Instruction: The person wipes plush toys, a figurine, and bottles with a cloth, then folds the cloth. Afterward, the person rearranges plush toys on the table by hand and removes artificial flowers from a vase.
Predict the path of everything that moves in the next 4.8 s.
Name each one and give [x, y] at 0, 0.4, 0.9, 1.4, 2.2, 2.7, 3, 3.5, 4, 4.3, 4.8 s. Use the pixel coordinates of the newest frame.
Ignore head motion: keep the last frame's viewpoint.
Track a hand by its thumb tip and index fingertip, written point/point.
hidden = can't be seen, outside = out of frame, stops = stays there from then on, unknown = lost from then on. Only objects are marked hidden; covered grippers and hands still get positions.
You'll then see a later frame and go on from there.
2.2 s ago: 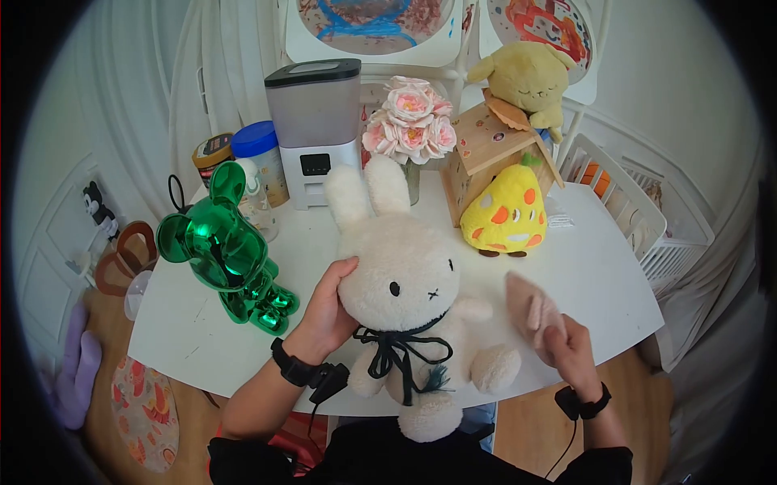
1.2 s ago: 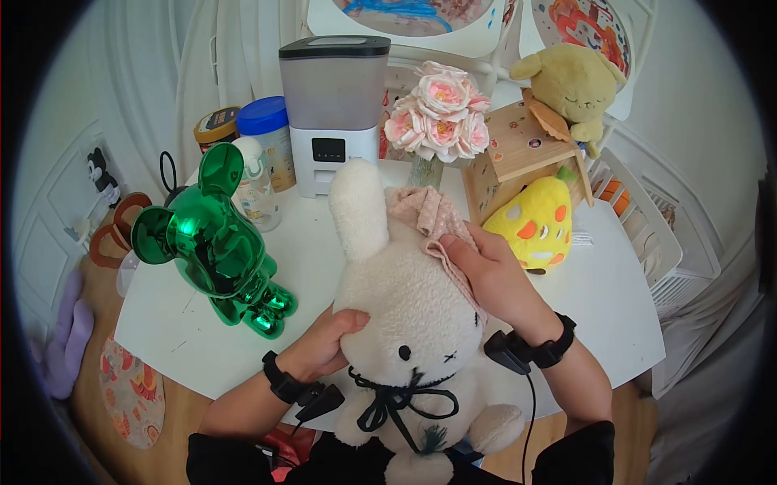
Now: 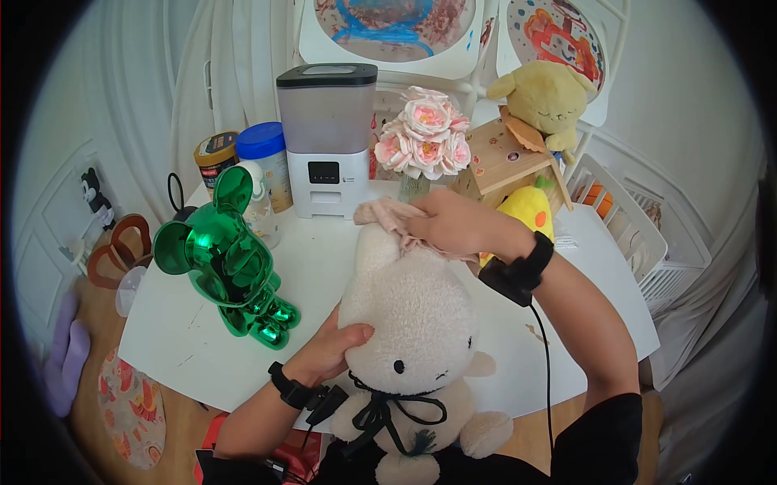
white bunny plush with dark ribbon: [409, 352] [410, 343] [406, 357] [404, 366] [398, 344] [396, 378] [379, 318] [385, 335] [468, 307] [416, 241] [423, 267]
pink textured cloth: [398, 222] [435, 192] [405, 208] [377, 272] [514, 377] [397, 313] [433, 334] [446, 250] [522, 251] [504, 292] [513, 191]
left hand: [372, 331]/[380, 290] [373, 322]/[384, 290] [364, 345]/[376, 302] [358, 308]/[376, 293] [354, 299]/[376, 288] [340, 291]/[374, 277] [349, 297]/[377, 282] [332, 310]/[359, 279] [388, 289]/[381, 222] [479, 301]/[435, 218] [458, 324]/[454, 255]
right hand: [409, 229]/[410, 225] [464, 231]/[436, 207] [429, 224]/[419, 208] [413, 299]/[378, 268] [557, 370]/[518, 362] [433, 363]/[391, 348] [474, 369]/[435, 348] [453, 250]/[431, 252] [530, 260]/[496, 246] [499, 351]/[513, 270] [531, 199]/[492, 170]

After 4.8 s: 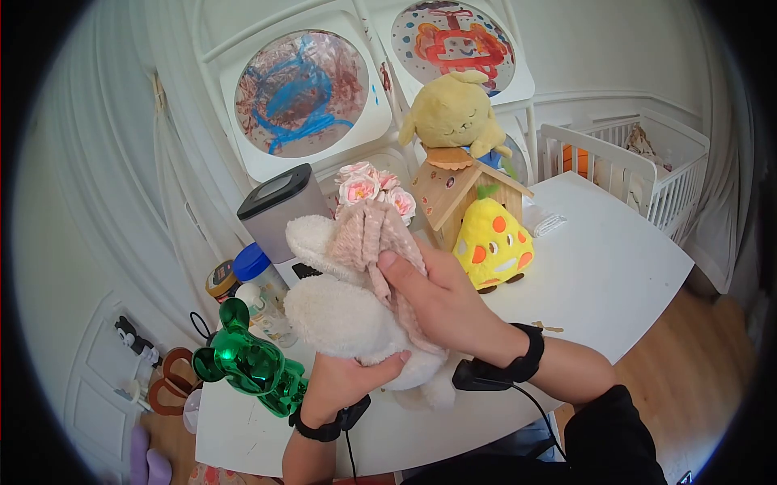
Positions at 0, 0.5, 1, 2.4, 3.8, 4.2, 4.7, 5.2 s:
white bunny plush with dark ribbon: [358, 327] [415, 399] [386, 325] [397, 344] [395, 364] [401, 337] [395, 326] [399, 341]
pink textured cloth: [379, 252] [317, 330] [441, 374] [441, 312] [406, 315] [450, 398] [421, 387] [505, 409]
left hand: [404, 360]/[383, 308] [384, 348]/[382, 314] [363, 340]/[360, 344] [368, 340]/[367, 345] [372, 333]/[370, 335] [366, 332]/[368, 334] [369, 327]/[367, 333] [365, 326]/[369, 316]
right hand: [385, 255]/[364, 241] [381, 370]/[305, 338] [480, 409]/[435, 390] [447, 347]/[437, 321] [441, 341]/[411, 301] [482, 432]/[441, 418] [450, 431]/[428, 400] [536, 419]/[512, 410]

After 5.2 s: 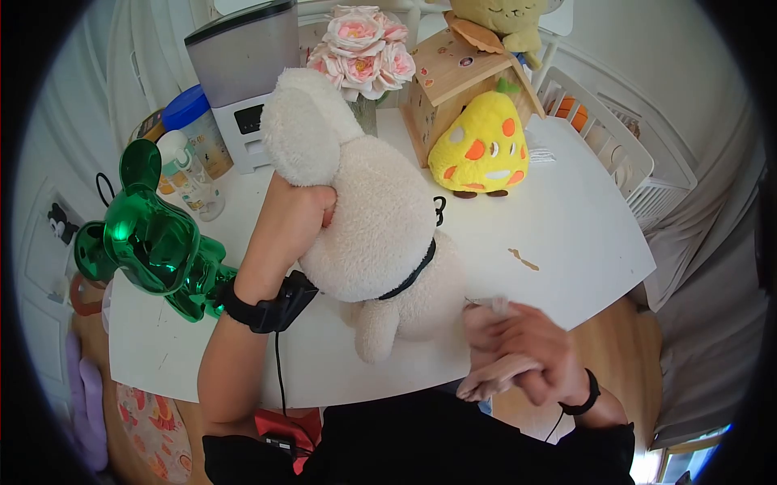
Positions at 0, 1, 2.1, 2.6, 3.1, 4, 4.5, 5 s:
white bunny plush with dark ribbon: [370, 230] [384, 222] [347, 107] [348, 128] [342, 145] [336, 152] [428, 128] [352, 130]
pink textured cloth: [489, 352] [500, 272] [526, 237] [584, 225] [493, 270] [507, 203] [558, 286] [465, 364]
left hand: [327, 200]/[334, 186] [296, 217]/[313, 186] [345, 182]/[351, 143] [308, 160]/[348, 140] [262, 140]/[317, 116] [263, 176]/[324, 145] [395, 189]/[404, 164] [341, 226]/[347, 193]
right hand: [523, 371]/[500, 355] [486, 303]/[470, 253] [528, 281]/[594, 189] [565, 262]/[588, 197] [487, 324]/[487, 289] [511, 246]/[476, 183] [541, 286]/[587, 242] [480, 363]/[487, 323]

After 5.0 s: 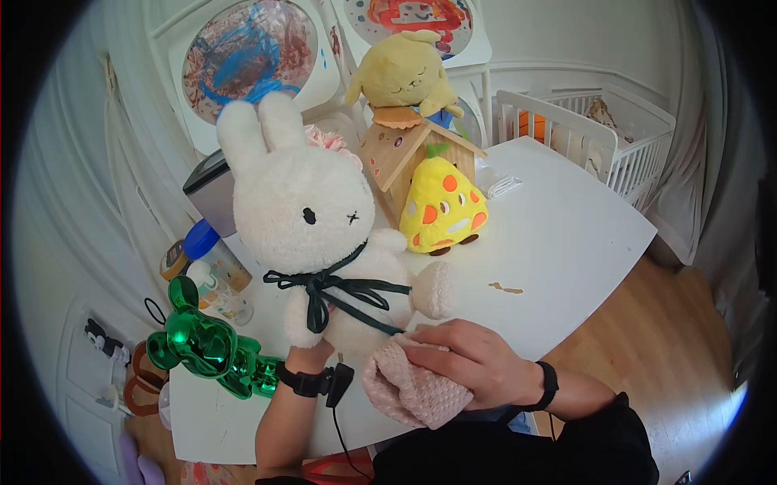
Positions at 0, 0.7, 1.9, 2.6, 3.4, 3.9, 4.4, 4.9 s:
white bunny plush with dark ribbon: [318, 240] [290, 289] [300, 304] [293, 311] [360, 347] [309, 301] [296, 303] [265, 296]
pink textured cloth: [413, 383] [378, 390] [540, 293] [502, 318] [339, 291] [446, 307] [385, 303] [444, 327]
left hand: [331, 309]/[329, 285] [295, 354]/[294, 338] [292, 393]/[290, 378] [279, 399]/[276, 383] [293, 382]/[292, 364] [301, 391]/[299, 374] [292, 390]/[290, 372] [291, 365]/[291, 344]
right hand: [436, 383]/[411, 351] [393, 416]/[351, 392] [505, 306]/[482, 276] [438, 359]/[419, 333] [357, 302]/[298, 268] [448, 317]/[417, 289] [387, 342]/[361, 311] [457, 357]/[429, 304]

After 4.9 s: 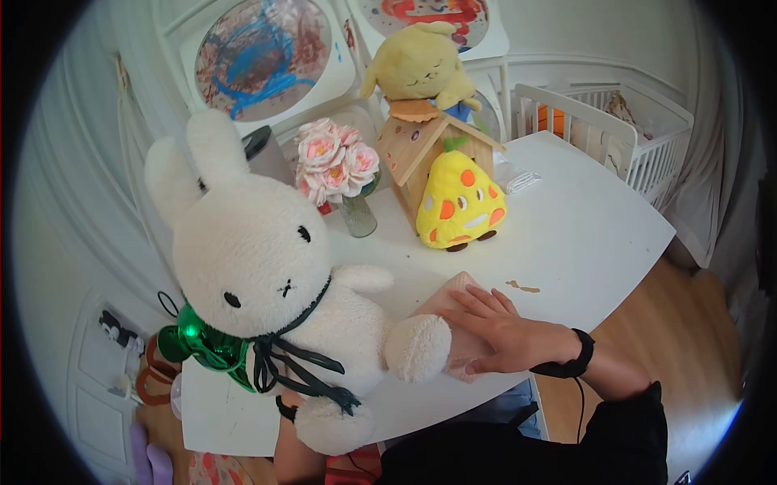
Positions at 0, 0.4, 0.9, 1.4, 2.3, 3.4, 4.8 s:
white bunny plush with dark ribbon: [277, 291] [380, 198] [595, 122] [524, 109] [501, 121] stops
pink textured cloth: [459, 325] [461, 348] [461, 348] [461, 348] [461, 348] [465, 306] [405, 268]
shiny green bear figurine: [206, 346] [206, 346] [206, 346] [206, 346] [206, 346] [223, 339] [307, 306]
left hand: [302, 361]/[303, 339] [397, 286]/[380, 239] [584, 203]/[559, 133] [487, 301]/[498, 272] [429, 320]/[437, 292] [197, 352]/[167, 336] [289, 333]/[238, 258]
right hand: [470, 357]/[444, 303] [546, 320]/[561, 186] [610, 141]/[609, 115] [536, 113]/[540, 98] [523, 133]/[524, 118] [475, 310]/[467, 306] [422, 254]/[384, 229]

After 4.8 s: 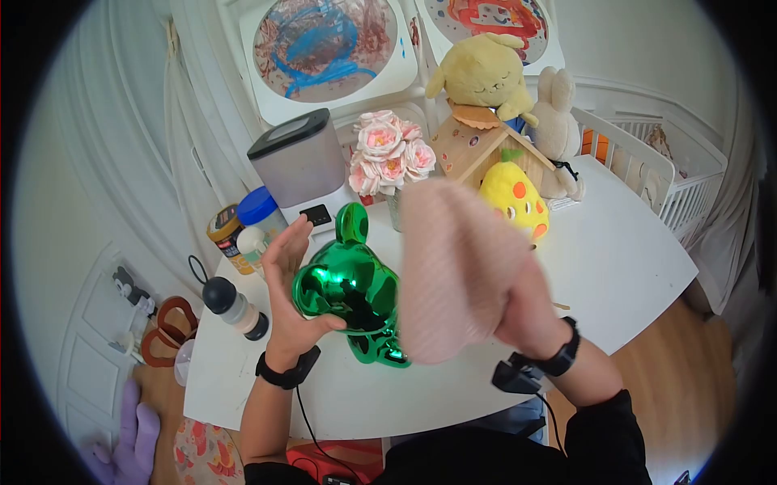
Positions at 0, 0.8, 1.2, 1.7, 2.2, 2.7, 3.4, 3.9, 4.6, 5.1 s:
pink textured cloth: [455, 267] [369, 281] [391, 254] [449, 275] [429, 270] [439, 265] [455, 242] [323, 286] [360, 280] [354, 294]
shiny green bear figurine: [352, 291] [318, 296] [347, 297] [353, 289] [354, 289] [354, 290] [354, 289] [335, 212] [321, 211] [328, 222]
left hand: [342, 314]/[292, 231] [304, 325]/[329, 244] [303, 328]/[329, 245] [304, 323]/[331, 244] [305, 322]/[330, 244] [305, 324]/[330, 244] [305, 326]/[331, 244] [275, 323]/[306, 263] [276, 332]/[297, 281] [346, 317]/[316, 261]
right hand: [496, 251]/[456, 223] [368, 280]/[351, 235] [376, 299]/[355, 262] [447, 255]/[433, 243] [440, 267]/[430, 259] [450, 222]/[443, 205] [444, 191]/[444, 194] [357, 322]/[334, 286] [340, 365]/[329, 270] [344, 371]/[332, 280]

